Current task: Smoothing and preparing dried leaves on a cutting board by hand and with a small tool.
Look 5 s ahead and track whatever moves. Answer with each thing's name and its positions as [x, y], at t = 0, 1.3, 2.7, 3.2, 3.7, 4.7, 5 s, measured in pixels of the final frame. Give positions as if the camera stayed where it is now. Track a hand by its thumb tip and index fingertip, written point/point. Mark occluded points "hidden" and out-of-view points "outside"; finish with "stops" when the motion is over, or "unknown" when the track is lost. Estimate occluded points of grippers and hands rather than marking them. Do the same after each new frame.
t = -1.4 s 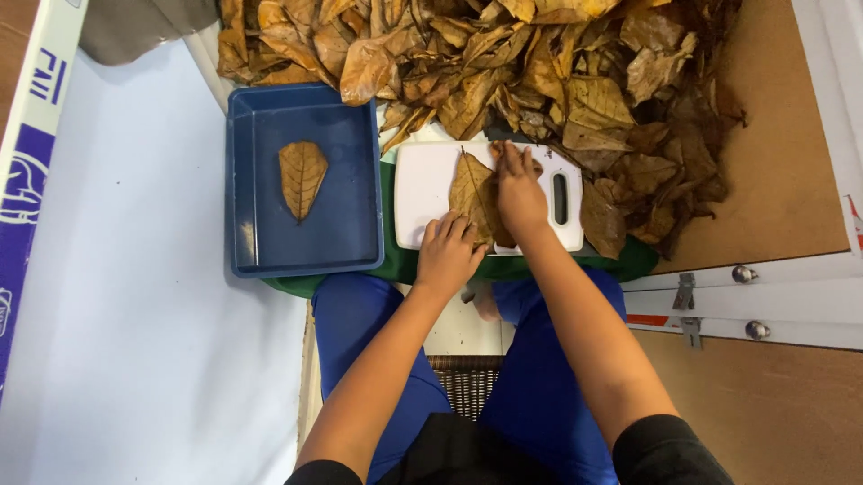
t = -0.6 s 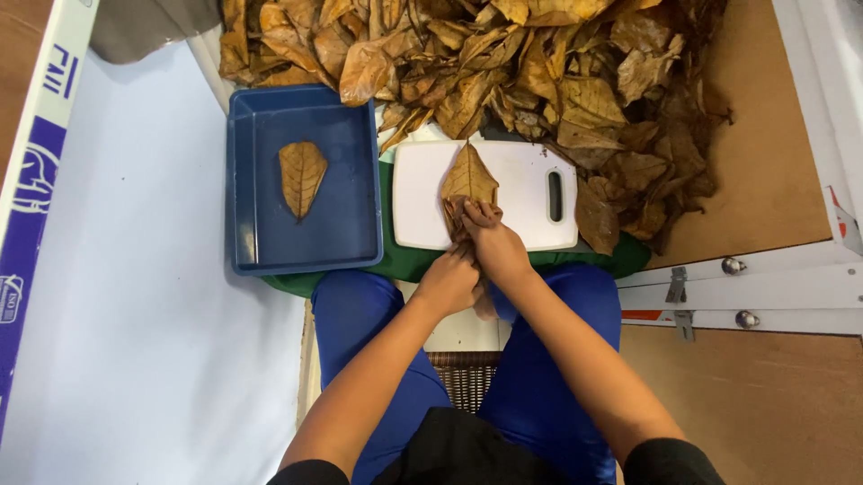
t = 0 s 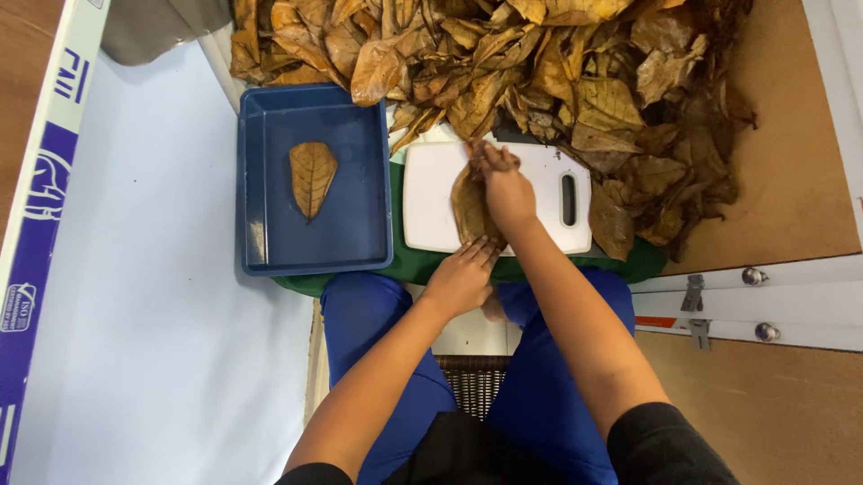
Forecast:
broad dried leaf with split tip: [472, 205] [476, 202] [479, 201] [495, 198] [475, 186] [505, 184] [497, 187]
folded orange-brown patterned cloth: [494, 160] [494, 192] [508, 192] [558, 190] [534, 214] [517, 215] [517, 199]
left hand: [488, 281]/[496, 253] [444, 224]/[461, 198] [471, 231]/[457, 196] [461, 217]/[471, 191] [501, 221]/[485, 196] [510, 301]/[504, 260] [502, 296]/[509, 248]
right hand: [494, 184]/[482, 164] [502, 218]/[486, 192] [501, 218]/[490, 194] [555, 220]/[549, 193] [524, 245]/[526, 218] [514, 231]/[496, 199] [510, 207]/[491, 184]

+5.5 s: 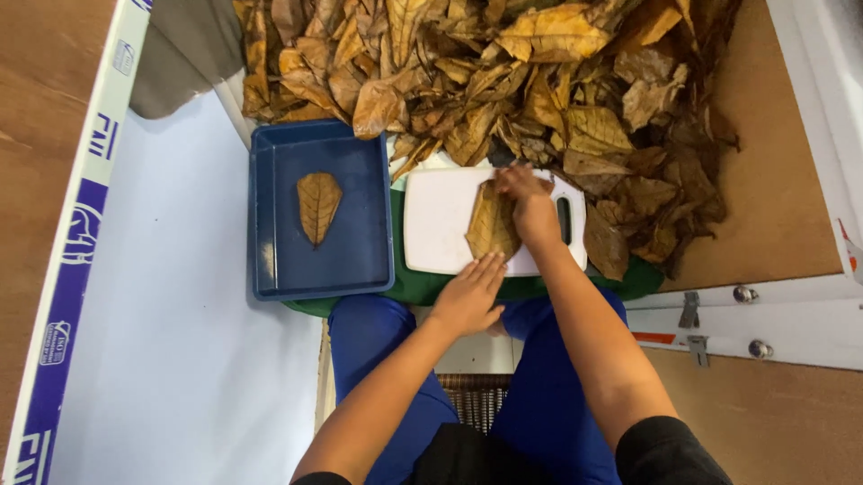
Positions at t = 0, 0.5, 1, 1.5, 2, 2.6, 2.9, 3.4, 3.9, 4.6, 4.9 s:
broad dried leaf with split tip: [492, 224] [487, 213] [476, 225] [489, 231] [482, 232] [475, 224] [486, 202] [483, 221] [489, 221] [483, 216] [492, 216]
folded orange-brown patterned cloth: [520, 185] [506, 244] [507, 213] [530, 185] [574, 219] [574, 219] [574, 219] [574, 219] [580, 213] [551, 200] [505, 245]
left hand: [500, 309]/[504, 266] [487, 305]/[481, 267] [483, 310]/[484, 268] [489, 282]/[478, 266] [471, 252]/[467, 229] [451, 224]/[458, 208] [466, 210]/[475, 199] [459, 244]/[463, 240] [474, 261]/[470, 242] [494, 298]/[484, 256] [483, 309]/[479, 273]
right hand: [519, 193]/[502, 171] [502, 270]/[481, 240] [497, 229]/[476, 204] [527, 206]/[515, 174] [505, 221]/[490, 201] [493, 207]/[486, 202] [508, 205]/[496, 198] [502, 247]/[501, 245] [536, 224]/[534, 200] [552, 215]/[545, 189] [495, 266]/[479, 236]

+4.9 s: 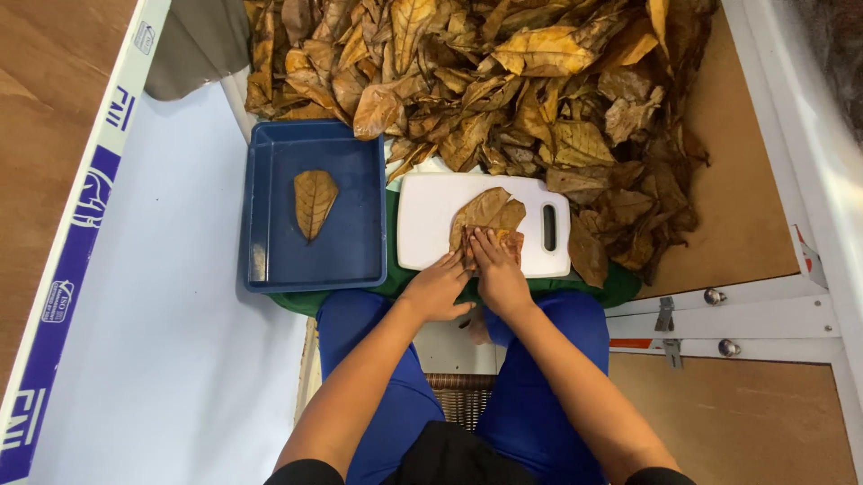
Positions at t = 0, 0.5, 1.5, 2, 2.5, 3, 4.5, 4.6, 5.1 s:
folded orange-brown patterned cloth: [495, 247] [494, 220] [493, 249] [509, 224] [525, 189] [488, 247] [490, 256] [490, 253] [513, 209]
left hand: [473, 307]/[470, 273] [467, 307]/[474, 264] [472, 314]/[465, 272] [463, 306]/[471, 261] [462, 268]/[469, 255] [465, 288]/[460, 272] [461, 301]/[460, 276] [464, 300]/[460, 275] [464, 304]/[466, 265]
right hand: [484, 268]/[470, 238] [488, 242]/[469, 218] [478, 272]/[474, 240] [497, 250]/[492, 211] [536, 207]/[527, 180] [482, 274]/[463, 246] [478, 278]/[467, 245] [479, 274]/[468, 242] [508, 230]/[496, 196]

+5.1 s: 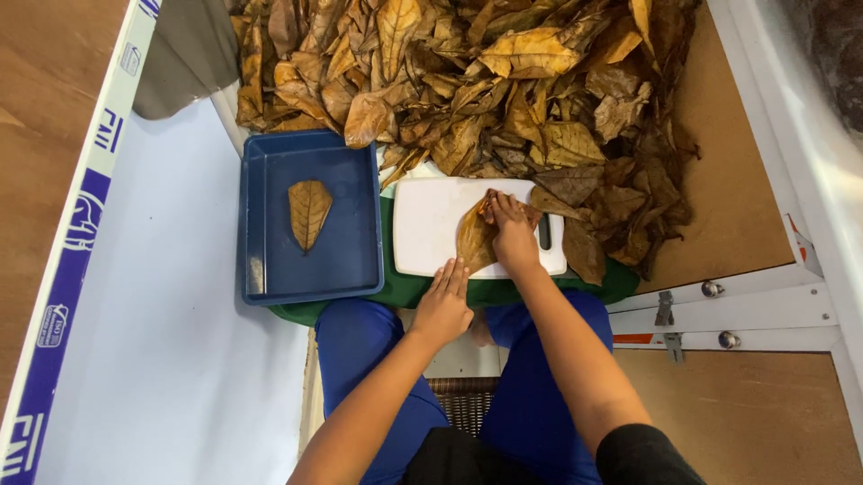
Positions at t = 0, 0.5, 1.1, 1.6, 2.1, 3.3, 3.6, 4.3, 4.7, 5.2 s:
broad dried leaf with split tip: [477, 233] [479, 223] [460, 213] [452, 216] [476, 226] [469, 231] [473, 217] [466, 223] [477, 223] [479, 215]
folded orange-brown patterned cloth: [510, 212] [513, 185] [490, 240] [487, 196] [509, 203] [484, 194] [478, 253] [506, 210] [515, 195] [467, 241]
left hand: [465, 308]/[465, 270] [481, 307]/[483, 267] [473, 305]/[467, 273] [477, 309]/[471, 261] [467, 281]/[472, 268] [468, 286]/[459, 269] [467, 290]/[449, 264] [457, 291]/[452, 257] [460, 287]/[454, 254] [465, 300]/[453, 280]
right hand: [506, 233]/[493, 199] [523, 210]/[515, 182] [483, 259]/[468, 234] [482, 217]/[465, 190] [524, 227]/[515, 205] [503, 208]/[482, 189] [487, 274]/[468, 257] [508, 229]/[493, 198] [526, 214]/[518, 191] [464, 257]/[443, 238]

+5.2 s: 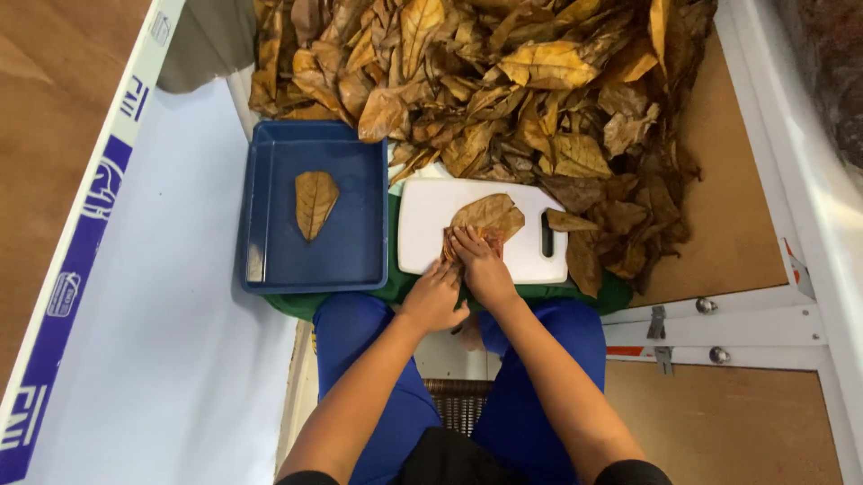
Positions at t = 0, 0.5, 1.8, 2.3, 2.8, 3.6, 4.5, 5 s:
broad dried leaf with split tip: [487, 220] [464, 232] [478, 229] [488, 228] [493, 220] [490, 229] [487, 228] [478, 228]
folded orange-brown patterned cloth: [472, 244] [495, 203] [514, 217] [515, 202] [491, 250] [517, 185] [520, 213] [517, 195]
left hand: [467, 302]/[456, 281] [462, 298]/[461, 267] [467, 301]/[470, 259] [486, 304]/[478, 256] [468, 317]/[463, 278] [489, 314]/[479, 265] [492, 293]/[494, 267] [449, 259]/[459, 246]
right hand: [467, 260]/[449, 239] [491, 223]/[476, 191] [508, 242]/[502, 206] [526, 220]/[519, 197] [479, 274]/[476, 235] [524, 206]/[520, 182] [515, 234]/[503, 201] [524, 221]/[521, 193]

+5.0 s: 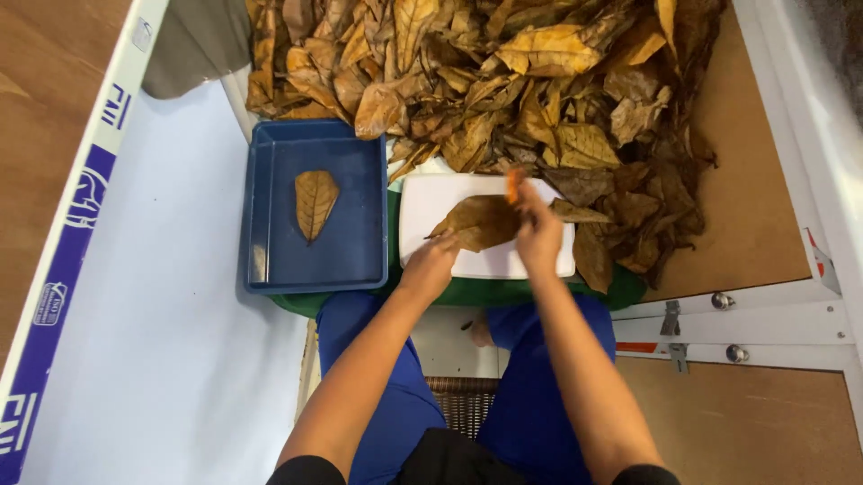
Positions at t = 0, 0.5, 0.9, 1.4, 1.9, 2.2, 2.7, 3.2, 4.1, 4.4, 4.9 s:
broad dried leaf with split tip: [479, 222] [487, 214] [459, 221] [470, 219] [474, 206] [460, 220] [466, 215] [460, 212] [301, 198] [303, 203] [313, 206]
folded orange-brown patterned cloth: [518, 187] [473, 227] [495, 193] [496, 201] [484, 225] [494, 198] [510, 195] stops
left hand: [450, 255]/[460, 242] [457, 268]/[453, 245] [454, 269]/[457, 237] [475, 286]/[472, 257] [469, 289]/[463, 267] [466, 286]/[471, 255] [470, 261]/[466, 243] [443, 244]/[446, 250] [302, 245]/[295, 220] [333, 240]/[320, 217] [437, 220]/[432, 192]
right hand: [526, 214]/[522, 185] [471, 249]/[456, 218] [495, 215]/[480, 184] [514, 226]/[503, 202] [474, 239]/[463, 215] [489, 213]/[475, 188] [489, 232]/[476, 215] [463, 240]/[457, 233] [327, 230]/[304, 214] [338, 239]/[327, 209] [459, 213]/[452, 182]

